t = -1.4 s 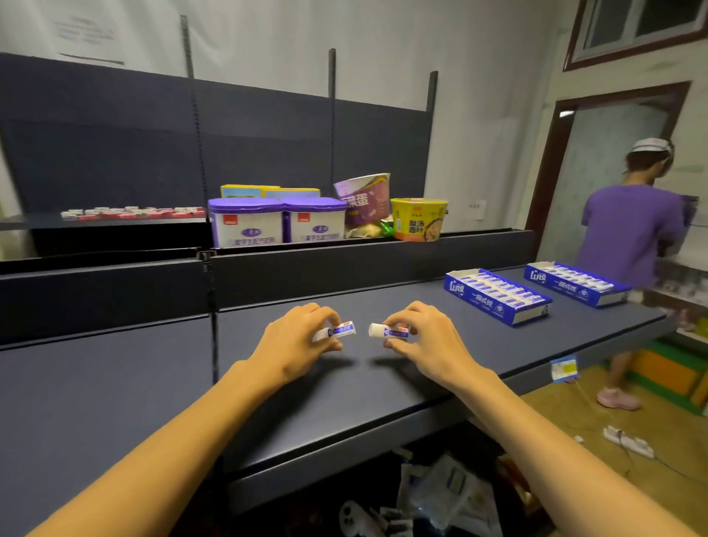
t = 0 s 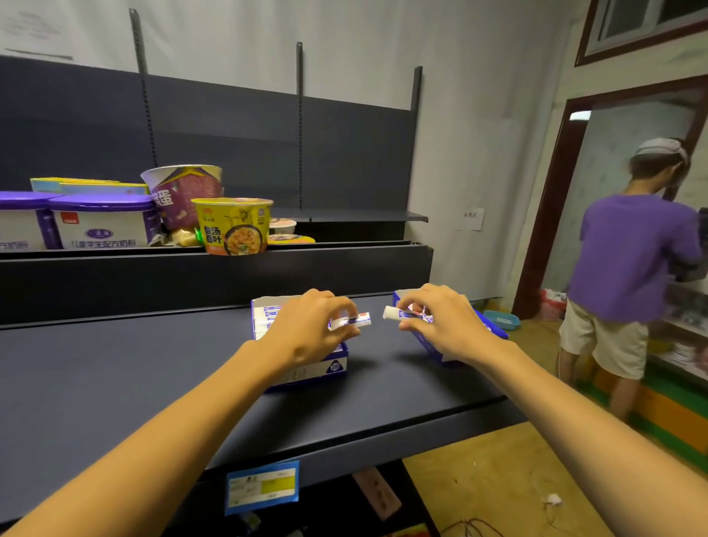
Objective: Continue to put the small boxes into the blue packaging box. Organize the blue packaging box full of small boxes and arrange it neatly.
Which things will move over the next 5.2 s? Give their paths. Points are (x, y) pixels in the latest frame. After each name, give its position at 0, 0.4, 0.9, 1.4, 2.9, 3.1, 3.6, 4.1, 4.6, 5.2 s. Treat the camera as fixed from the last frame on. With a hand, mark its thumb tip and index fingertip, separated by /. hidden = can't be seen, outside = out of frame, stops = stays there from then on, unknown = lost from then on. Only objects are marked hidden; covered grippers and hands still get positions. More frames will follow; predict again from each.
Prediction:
small white and blue box: (352, 321) (392, 310) (452, 315) (460, 326) hidden hidden hidden hidden hidden hidden
small white and blue box: (403, 314) (438, 305) (475, 312) (481, 315) hidden hidden hidden hidden hidden hidden
blue packaging box of small boxes: (297, 341) (297, 341) (297, 341) (297, 341) (297, 341) (297, 341) (297, 341) (299, 337) (265, 334) (206, 325)
left hand: (361, 325)/(357, 312) (405, 314)/(396, 301) (460, 320)/(450, 307) (464, 329)/(453, 318) (425, 318)/(415, 310) (392, 320)/(382, 306) (255, 329)/(225, 311) (265, 349)/(239, 333) (256, 374)/(244, 333) (191, 366)/(187, 334)
right hand: (397, 323)/(398, 309) (430, 312)/(428, 298) (474, 321)/(467, 308) (481, 323)/(472, 311) (461, 317)/(448, 301) (435, 317)/(422, 297) (343, 321)/(349, 304) (305, 324)/(316, 334) (262, 375)/(277, 323) (199, 361)/(230, 320)

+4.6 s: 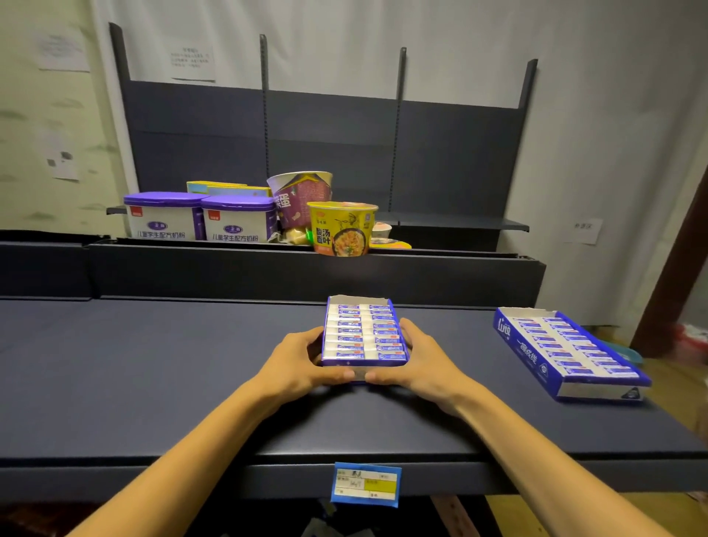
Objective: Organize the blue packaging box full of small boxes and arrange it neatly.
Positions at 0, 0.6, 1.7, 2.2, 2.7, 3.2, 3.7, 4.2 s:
blue packaging box of small boxes: (364, 335) (311, 319) stops
blue packaging box of small boxes: (568, 352) (568, 352) (568, 352) (568, 352) (561, 350) (470, 338) (420, 330) (389, 324)
left hand: (357, 374)/(346, 332) (299, 355)/(297, 326) (428, 342)/(403, 303) (561, 384)/(511, 348) (584, 385)/(543, 359) (476, 370)/(446, 354) (366, 365)/(352, 364) (308, 350)/(289, 328)
right hand: (362, 376)/(377, 327) (306, 353)/(332, 317) (463, 336)/(475, 293) (590, 351)/(609, 324) (589, 398)/(586, 352) (491, 378)/(493, 336) (427, 365)/(437, 328) (392, 356)/(407, 321)

